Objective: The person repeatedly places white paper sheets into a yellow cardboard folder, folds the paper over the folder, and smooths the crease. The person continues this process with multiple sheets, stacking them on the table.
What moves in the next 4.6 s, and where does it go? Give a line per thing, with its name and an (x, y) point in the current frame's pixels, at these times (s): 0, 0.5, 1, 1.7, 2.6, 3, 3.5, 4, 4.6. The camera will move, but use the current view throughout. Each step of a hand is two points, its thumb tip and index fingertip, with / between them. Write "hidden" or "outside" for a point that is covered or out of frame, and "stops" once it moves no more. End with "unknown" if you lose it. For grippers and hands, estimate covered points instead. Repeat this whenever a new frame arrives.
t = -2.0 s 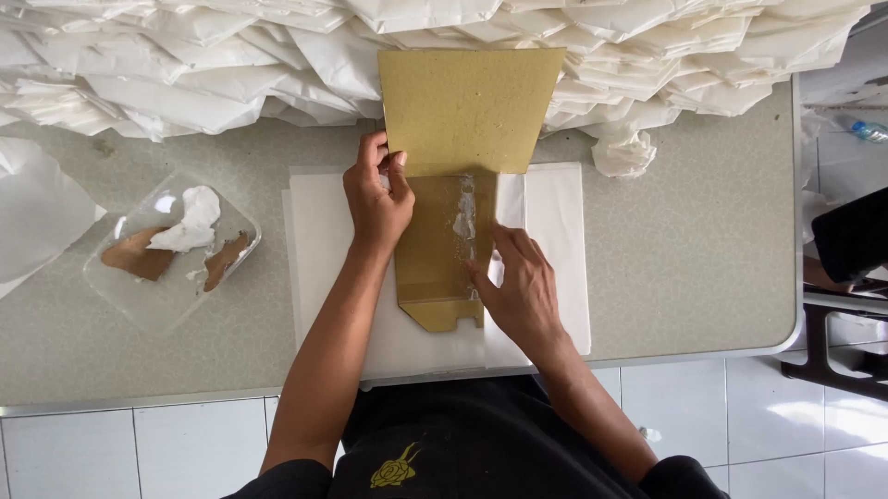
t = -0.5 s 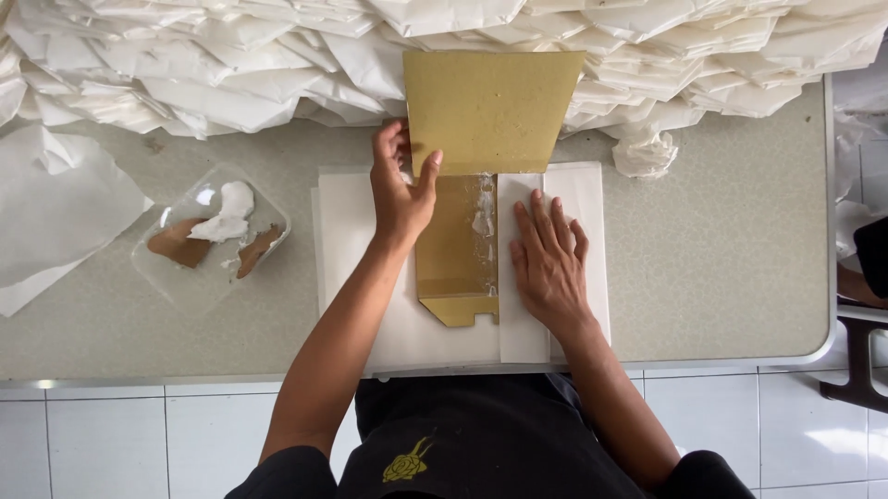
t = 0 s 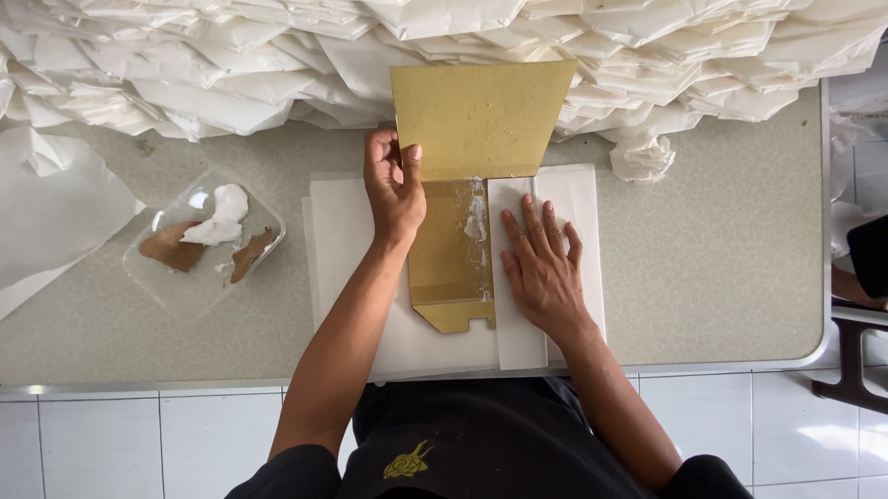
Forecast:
left hand: (412, 147)/(405, 140) (472, 203)/(478, 195) (493, 249)/(495, 227) (485, 251)/(489, 232) stops
right hand: (506, 254)/(504, 213) (505, 255)/(498, 217) (542, 217)/(547, 219) (538, 239)/(544, 244) (541, 291)/(543, 298) (535, 183)/(539, 190) (539, 301)/(546, 303) (531, 177)/(537, 183) (535, 209)/(543, 214)

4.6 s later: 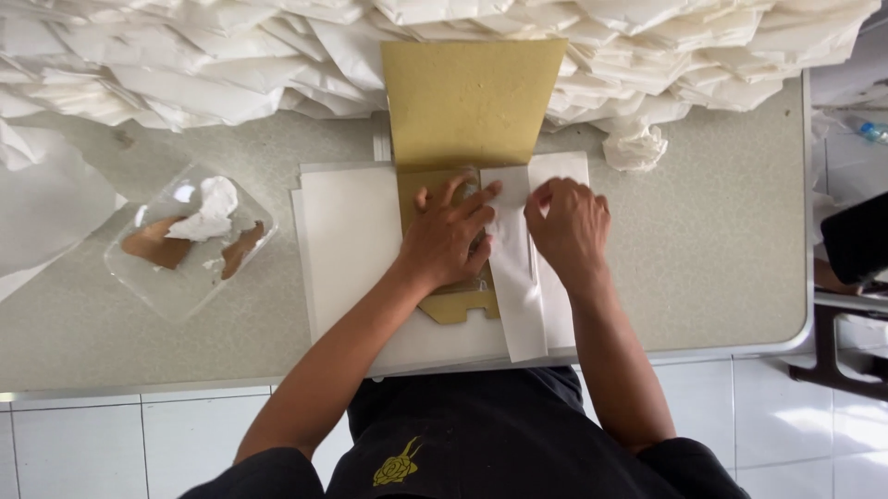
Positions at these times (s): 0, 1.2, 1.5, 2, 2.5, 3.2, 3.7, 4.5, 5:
left hand: (484, 240)/(483, 228) (370, 233)/(342, 200) (350, 246)/(278, 201) (339, 219)/(303, 190) (328, 214)/(303, 185) (467, 211)/(463, 200) (346, 208)/(330, 199) (439, 235)/(427, 228) (440, 228)/(436, 222)
right hand: (532, 199)/(540, 204) (526, 171)/(524, 161) (514, 168)/(518, 160) (502, 170)/(519, 160) (500, 172)/(523, 157) (497, 175)/(521, 164) (501, 169)/(519, 161) (410, 199)/(417, 179) (204, 259)/(207, 188)

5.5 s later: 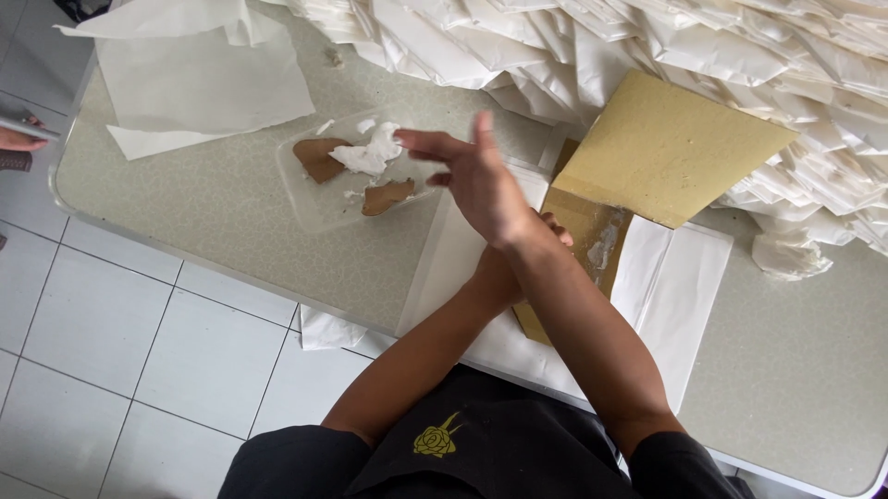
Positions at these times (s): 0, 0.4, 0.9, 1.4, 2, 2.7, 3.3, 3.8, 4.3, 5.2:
white paper sheet: (631, 291) (631, 291) (630, 309) (618, 309) (618, 309) (617, 310) (616, 311) (616, 312) (617, 312) (631, 293)
left hand: (563, 254)/(562, 246) (563, 256)/(563, 245) (596, 308)/(613, 286) (601, 308)/(598, 286) (602, 306)/(596, 286) (598, 305)/(590, 286) (583, 209)/(577, 157) (574, 205)/(565, 158) (576, 205)/(565, 163) (566, 211)/(562, 154)
right hand: (497, 113)/(395, 133) (736, 265)/(683, 203) (674, 289)/(647, 235) (620, 249)/(631, 218) (620, 246)/(627, 224) (617, 248)/(627, 223) (620, 245)/(624, 228) (618, 250)/(628, 225) (621, 250)/(629, 222) (530, 245)/(529, 217)

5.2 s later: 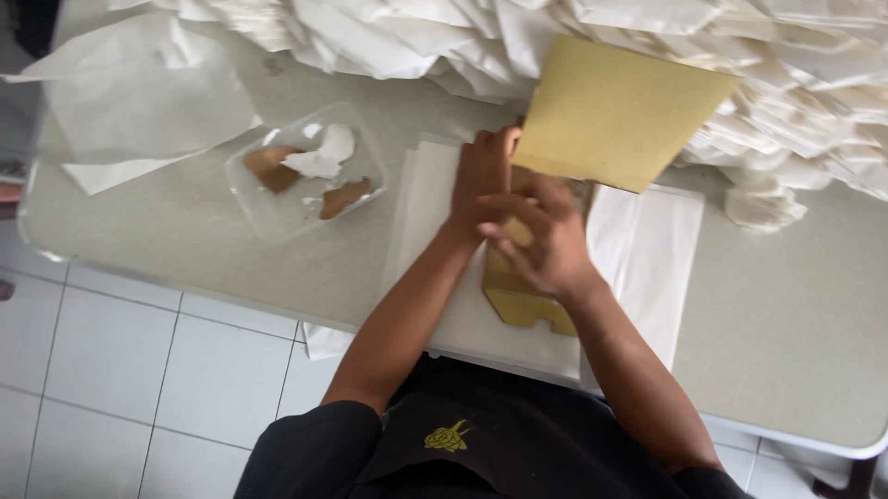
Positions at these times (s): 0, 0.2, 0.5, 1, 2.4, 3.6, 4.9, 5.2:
left hand: (531, 191)/(517, 133) (541, 185)/(520, 136) (538, 185)/(520, 139) (527, 178)/(516, 135) (538, 182)/(516, 141) (537, 184)/(515, 143) (535, 187)/(515, 139) (531, 172)/(521, 135)
right hand: (481, 229)/(478, 201) (358, 209)/(364, 171) (318, 178)/(338, 145) (591, 165)/(473, 163) (581, 242)/(577, 216) (576, 233)/(575, 213) (567, 244)/(571, 248) (386, 215)/(391, 183)

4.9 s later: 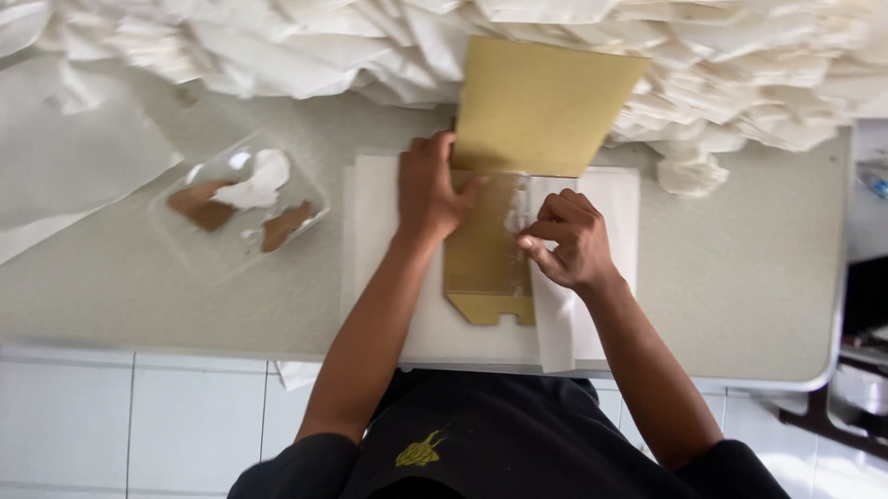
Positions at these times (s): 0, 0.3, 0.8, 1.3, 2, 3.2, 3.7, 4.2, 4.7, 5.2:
white paper sheet: (552, 274) (546, 265) (546, 265) (546, 265) (546, 265) (554, 276) (552, 271) (553, 271) (554, 271) (547, 254)
left hand: (482, 185)/(454, 142) (476, 170)/(460, 135) (488, 182)/(464, 140) (486, 201)/(459, 138) (484, 176)/(449, 131) (509, 185)/(564, 178) (515, 183)/(562, 178) (506, 191)/(561, 179) (512, 186)/(559, 179) (542, 196)/(543, 180)
right hand: (520, 239)/(525, 241) (332, 241)/(332, 207) (240, 229)/(255, 177) (562, 178)/(468, 157) (554, 281)/(589, 218) (529, 240)/(529, 216) (536, 259)/(530, 256) (531, 240)/(526, 210) (536, 281)/(525, 262) (568, 273)/(550, 238)

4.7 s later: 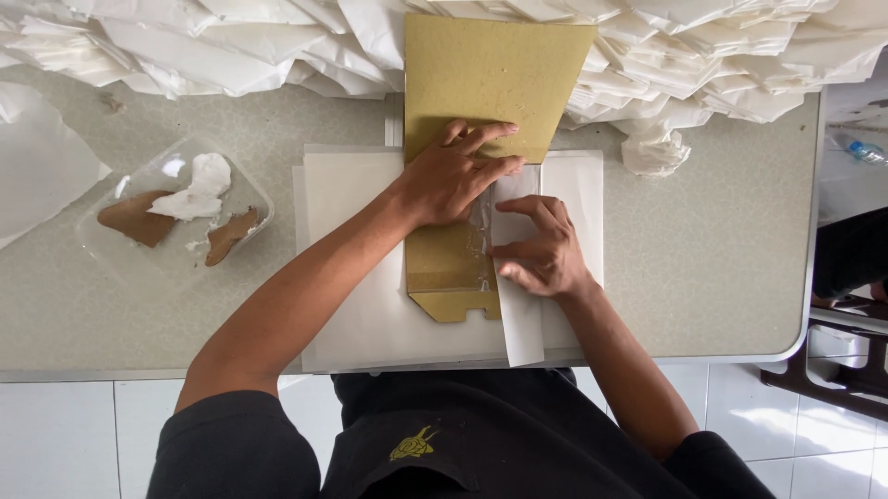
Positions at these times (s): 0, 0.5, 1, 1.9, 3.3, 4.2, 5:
white paper sheet: (518, 263) (507, 248) (507, 248) (507, 248) (514, 262) stops
left hand: (471, 176)/(518, 166) (500, 186)/(500, 168) (416, 138)/(358, 85) (425, 134)/(375, 79) (440, 159)/(389, 147) (437, 157)/(387, 148) (438, 159)/(391, 154)
right hand: (500, 274)/(491, 254) (530, 266)/(513, 228) (286, 265)/(284, 225) (328, 148)/(338, 89) (492, 259)/(488, 216) (492, 280)/(484, 256) (490, 299)/(484, 279)

